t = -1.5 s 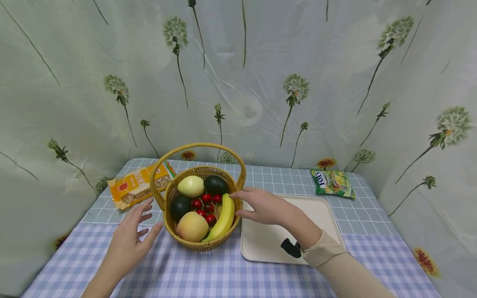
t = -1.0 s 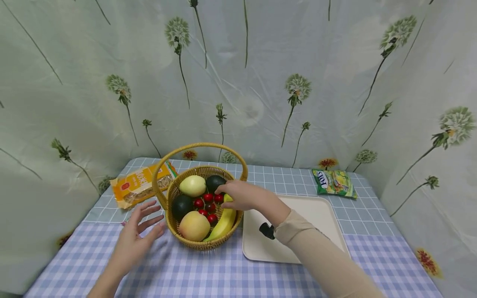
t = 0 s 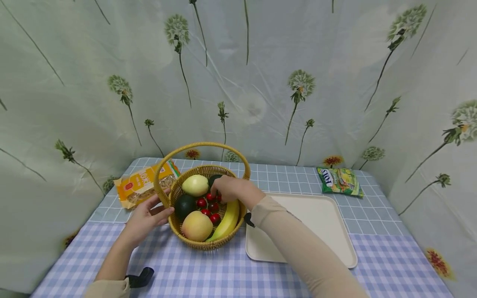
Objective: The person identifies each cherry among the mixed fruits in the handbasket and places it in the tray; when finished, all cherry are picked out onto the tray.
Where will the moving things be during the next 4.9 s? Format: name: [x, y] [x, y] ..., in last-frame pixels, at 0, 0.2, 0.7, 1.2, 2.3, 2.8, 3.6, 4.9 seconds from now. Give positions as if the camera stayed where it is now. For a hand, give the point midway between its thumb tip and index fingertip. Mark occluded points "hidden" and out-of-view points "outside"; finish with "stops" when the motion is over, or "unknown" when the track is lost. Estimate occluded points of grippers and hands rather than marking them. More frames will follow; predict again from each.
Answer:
red cherry: [218, 199] [217, 201] [217, 204] [211, 200] [242, 204] [265, 203] [257, 204] [254, 207]
right hand: [215, 200] [216, 202] [215, 207] [210, 206] [238, 210] [262, 207] [253, 208] [252, 210]

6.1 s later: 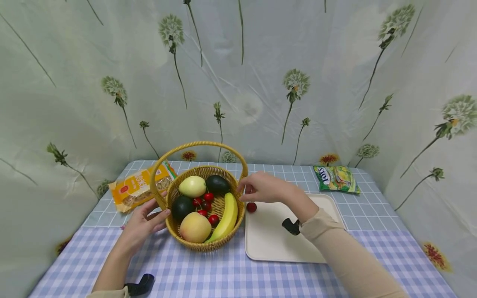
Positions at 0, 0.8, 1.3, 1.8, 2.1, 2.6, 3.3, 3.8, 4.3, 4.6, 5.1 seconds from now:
right hand: [237, 200] [212, 203] [201, 199] [198, 199] [199, 201] [202, 199] [205, 205] [203, 210] [202, 211] [204, 208] [208, 208]

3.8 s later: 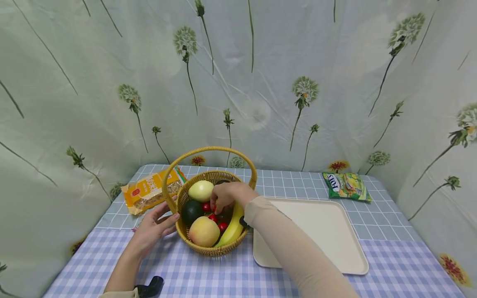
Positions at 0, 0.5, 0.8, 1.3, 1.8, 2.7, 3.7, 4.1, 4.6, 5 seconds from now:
red cherry: [214, 208] [214, 208] [216, 207] [221, 206] [249, 205] [276, 211] [277, 212] [273, 212] stops
right hand: [212, 214] [211, 214] [213, 211] [217, 212] [245, 211] [273, 214] stops

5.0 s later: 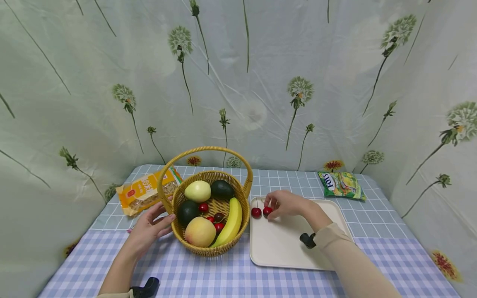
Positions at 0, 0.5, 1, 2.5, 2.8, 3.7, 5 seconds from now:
right hand: [266, 215] [267, 213] [263, 202] [204, 204] [208, 210] [212, 218] [210, 220]

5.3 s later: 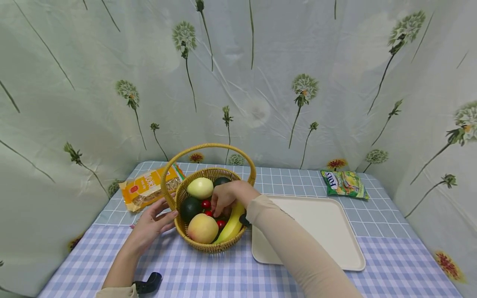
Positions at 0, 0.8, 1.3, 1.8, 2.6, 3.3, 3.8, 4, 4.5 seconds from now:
dark red cherry: hidden hidden [220, 203] [229, 205] [253, 205] [280, 207] [284, 210] stops
right hand: [212, 217] [213, 214] [217, 207] [225, 210] [250, 211] [276, 210] [282, 214] stops

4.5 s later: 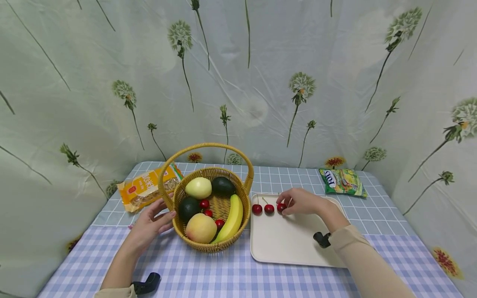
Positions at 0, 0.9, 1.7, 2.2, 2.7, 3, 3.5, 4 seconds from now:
right hand: [278, 212] [278, 207] [280, 213] [278, 214] [280, 215] [279, 215] [277, 207] [253, 204]

